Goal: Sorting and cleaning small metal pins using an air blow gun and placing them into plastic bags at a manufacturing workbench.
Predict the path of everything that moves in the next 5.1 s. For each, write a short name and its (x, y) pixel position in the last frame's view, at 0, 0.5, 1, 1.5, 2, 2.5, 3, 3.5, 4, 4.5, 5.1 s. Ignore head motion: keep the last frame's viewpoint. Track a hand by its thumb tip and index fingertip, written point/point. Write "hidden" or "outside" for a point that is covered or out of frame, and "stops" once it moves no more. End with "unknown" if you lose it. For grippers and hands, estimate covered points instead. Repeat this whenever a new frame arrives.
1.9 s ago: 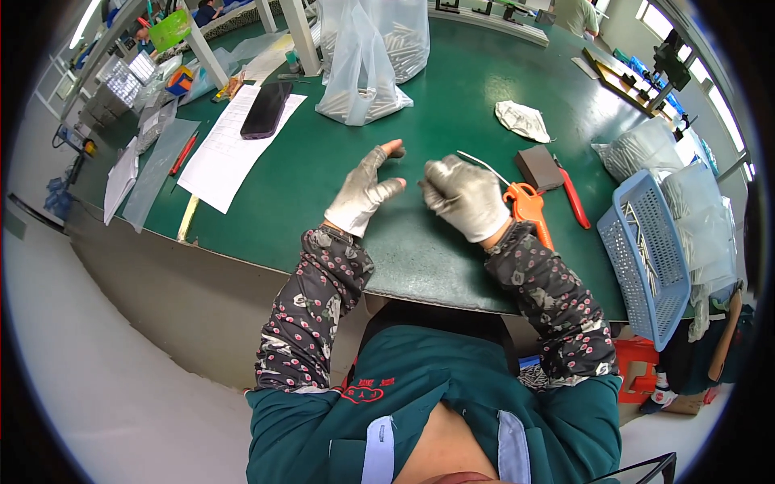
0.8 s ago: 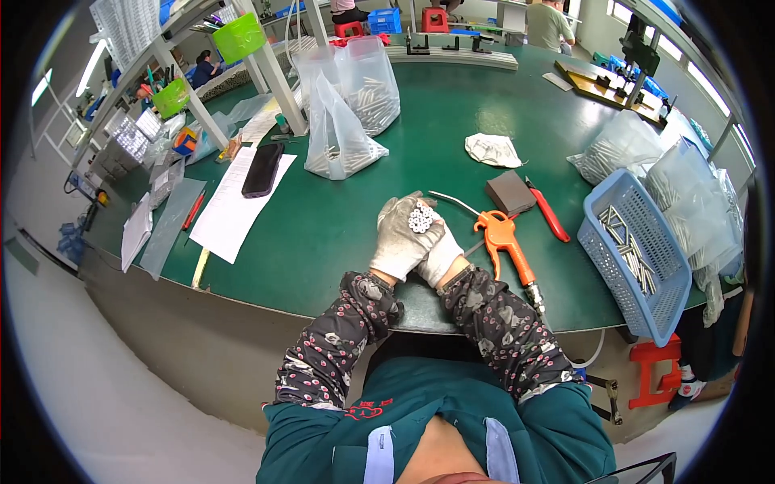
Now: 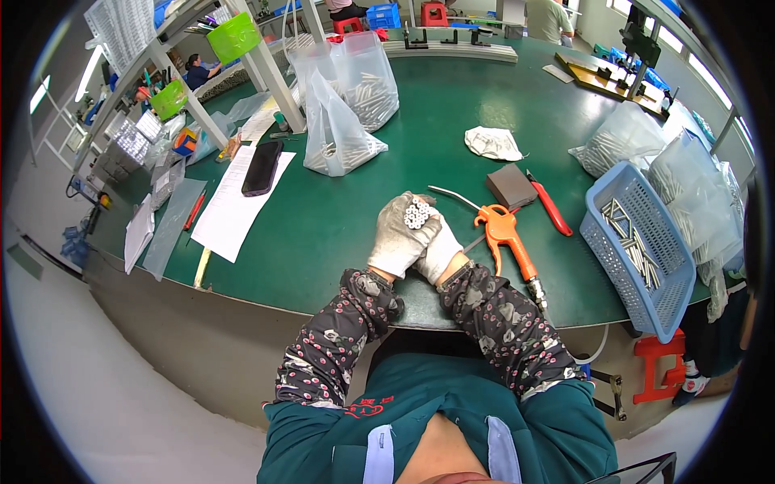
orange air blow gun: (503, 229) (503, 229) (503, 229) (503, 229) (503, 229) (503, 229) (503, 229) (503, 229) (503, 229) (514, 212) (532, 370)
bundle of metal pins: (417, 215) (405, 361) (423, 351) (422, 356) (427, 354) (427, 352) (407, 286) (410, 290) (379, 333) (425, 352) (427, 359)
left hand: (432, 221)/(426, 206) (433, 356)/(413, 343) (438, 354)/(427, 347) (443, 357)/(428, 343) (445, 358)/(429, 345) (446, 365)/(427, 344) (399, 349)/(367, 303) (440, 327)/(397, 253) (362, 319)/(374, 313) (436, 359)/(429, 352) (438, 367)/(433, 357)
right hand: (422, 209)/(423, 207) (403, 339)/(393, 345) (418, 345)/(412, 353) (413, 354)/(408, 357) (418, 347)/(406, 349) (409, 363)/(400, 354) (403, 256)/(405, 256) (414, 254)/(401, 262) (438, 325)/(433, 313) (522, 246)/(530, 241) (529, 399)/(514, 386)

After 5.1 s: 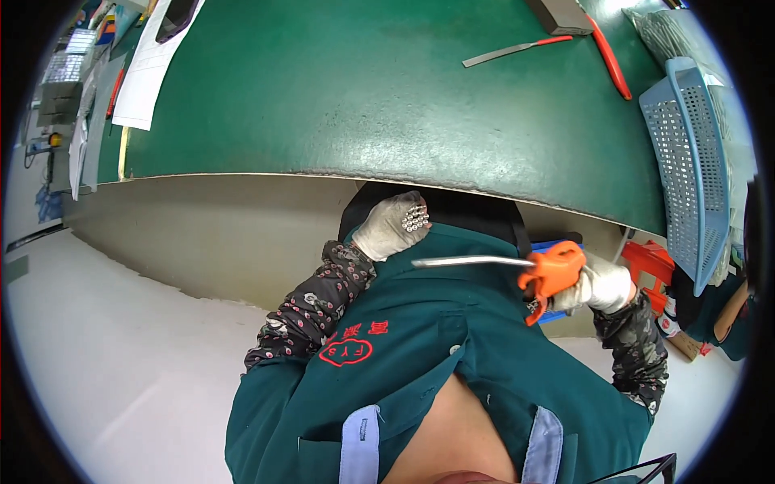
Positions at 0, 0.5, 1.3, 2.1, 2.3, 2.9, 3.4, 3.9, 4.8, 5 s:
orange air blow gun: (556, 270) (538, 248) (533, 236) (535, 247) (532, 234) (541, 227) (494, 21) stops
bundle of metal pins: (414, 218) (416, 217) (414, 216) (414, 217) (412, 218) (402, 215) (401, 237) (371, 42) (363, 34) outside
red-handled cutters: (609, 58) (609, 58) (609, 58) (609, 58) (609, 58) (609, 58) (609, 58) (582, 31) (505, 3) (573, 33)
left hand: (428, 230)/(422, 216) (428, 228)/(421, 215) (425, 228)/(420, 214) (425, 230)/(420, 216) (424, 230)/(418, 215) (416, 222)/(411, 213) (425, 260)/(418, 238) (400, 62)/(388, 36) (397, 49)/(378, 31) outside
right hand: (545, 308)/(527, 280) (533, 268)/(549, 249) (530, 259)/(545, 234) (528, 272)/(542, 249) (528, 258)/(544, 238) (529, 263)/(524, 221) (505, 44)/(516, 22) (591, 42)/(592, 37) (523, 28)/(517, 8) (571, 50)/(572, 29)

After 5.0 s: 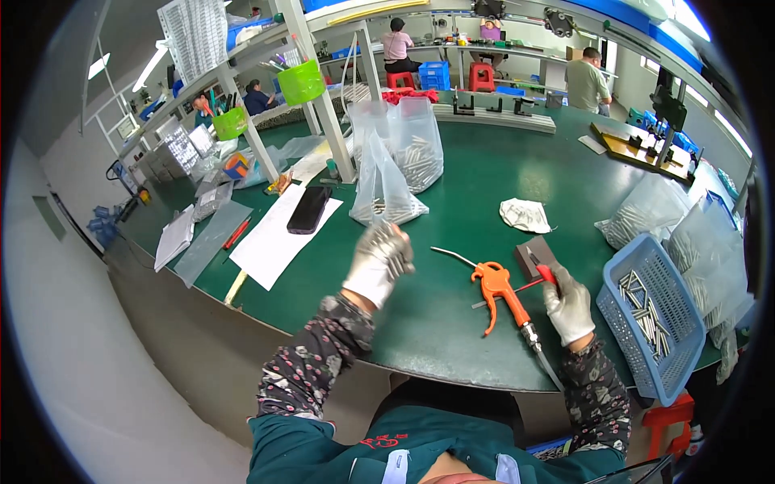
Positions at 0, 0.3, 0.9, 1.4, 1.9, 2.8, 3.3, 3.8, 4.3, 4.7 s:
bundle of metal pins: (394, 246) (357, 150) (354, 157) (375, 139) (348, 174) (346, 191) (402, 161) hidden hidden hidden
clear plastic bag partly filled with pins: (385, 189) (385, 189) (385, 189) (388, 193) (387, 189) (383, 192) (384, 200) (387, 199) (382, 175) (396, 170)
left hand: (406, 237)/(399, 235) (376, 162)/(368, 154) (369, 177)/(369, 150) (385, 157)/(382, 140) (356, 190)/(357, 174) (338, 200)/(339, 190) (398, 187)/(403, 169) (381, 191)/(383, 185) (337, 158)/(340, 150) (342, 158)/(349, 147)
right hand: (547, 284)/(549, 269) (552, 284)/(557, 266) (432, 198)/(414, 184) (424, 181)/(416, 176) (411, 165)/(389, 157) (423, 183)/(396, 170) (431, 188)/(426, 185) (417, 173)/(414, 171) (421, 129)/(414, 127) (431, 141)/(420, 126)

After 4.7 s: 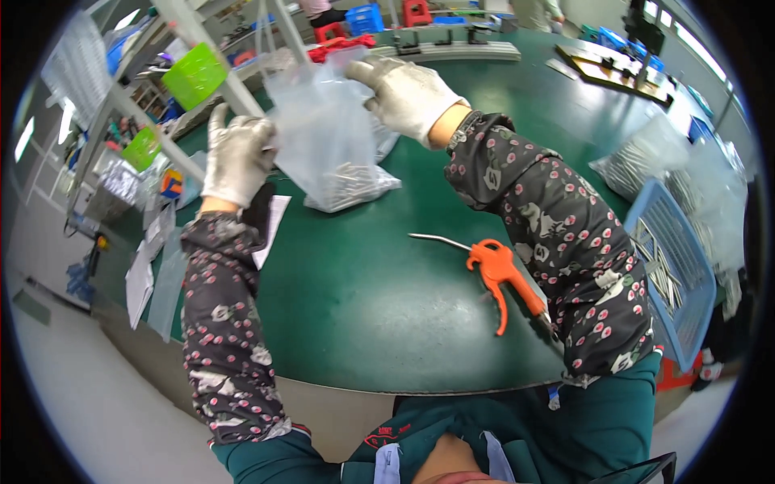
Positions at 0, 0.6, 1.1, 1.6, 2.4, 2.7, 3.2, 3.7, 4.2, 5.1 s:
clear plastic bag partly filled with pins: (331, 148) (323, 176) stops
bundle of metal pins: hidden hidden hidden hidden hidden hidden hidden (607, 256) (598, 238) (582, 245)
left hand: (260, 155)/(263, 140) (375, 240)/(388, 214) (417, 253)/(430, 237) (403, 255)/(414, 238) (408, 264)/(425, 250) (412, 265)/(426, 255) (412, 267)/(424, 259) (414, 268)/(427, 262) (411, 271)/(423, 263) (406, 272)/(417, 265)
right hand: (366, 103)/(348, 87) (666, 260)/(663, 244) (615, 274)/(627, 264) (613, 263)/(615, 254) (615, 291)/(628, 261) (612, 288)/(622, 262) (617, 274)/(619, 264) (615, 265)/(616, 262) (602, 248)/(601, 246) (591, 253)/(592, 248)

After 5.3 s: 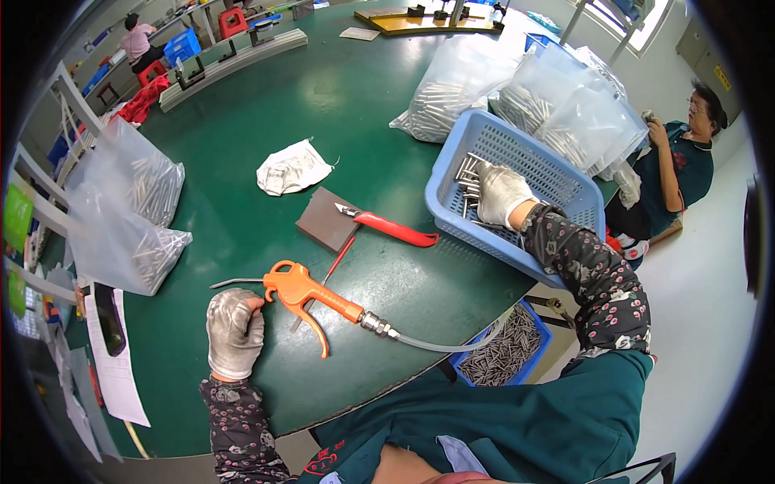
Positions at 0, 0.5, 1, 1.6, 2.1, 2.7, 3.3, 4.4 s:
bundle of metal pins: (472, 181) (475, 191) (491, 172) (508, 168) (247, 323) (241, 333) (250, 335) (242, 332)
left hand: (254, 315)/(257, 305) (254, 315)/(256, 307) (252, 314)/(254, 305) (251, 309)/(252, 302) (241, 360)/(213, 284) (266, 349)/(239, 312) (278, 364)/(208, 291) (276, 343)/(190, 296)
right hand: (488, 194)/(486, 180) (488, 197)/(484, 189) (503, 169)/(500, 161) (522, 182)/(503, 158) (253, 352)/(230, 315) (253, 340)/(249, 307) (256, 349)/(251, 320) (264, 336)/(248, 307)

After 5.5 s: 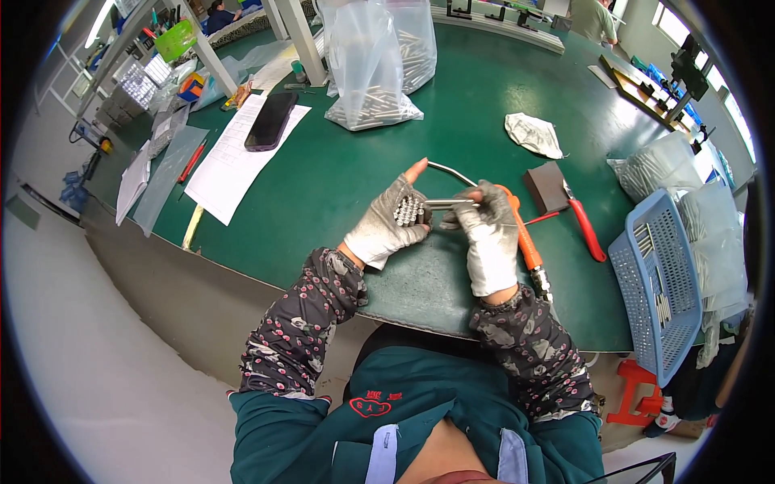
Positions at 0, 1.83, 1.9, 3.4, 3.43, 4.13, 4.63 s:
bundle of metal pins: (411, 212) (419, 221) (418, 222) (399, 219) (395, 221) (390, 222) (398, 224)
left hand: (428, 236)/(419, 163) (438, 256)/(440, 179) (438, 255)/(437, 178) (411, 241)/(413, 216) (409, 239)/(411, 215) (406, 244)/(405, 216) (410, 247)/(413, 219)
right hand: (455, 203)/(460, 193) (431, 232)/(423, 206) (431, 232)/(423, 205) (658, 257)/(652, 239) (652, 259)/(644, 239) (641, 262)/(642, 254) (648, 271)/(651, 270)

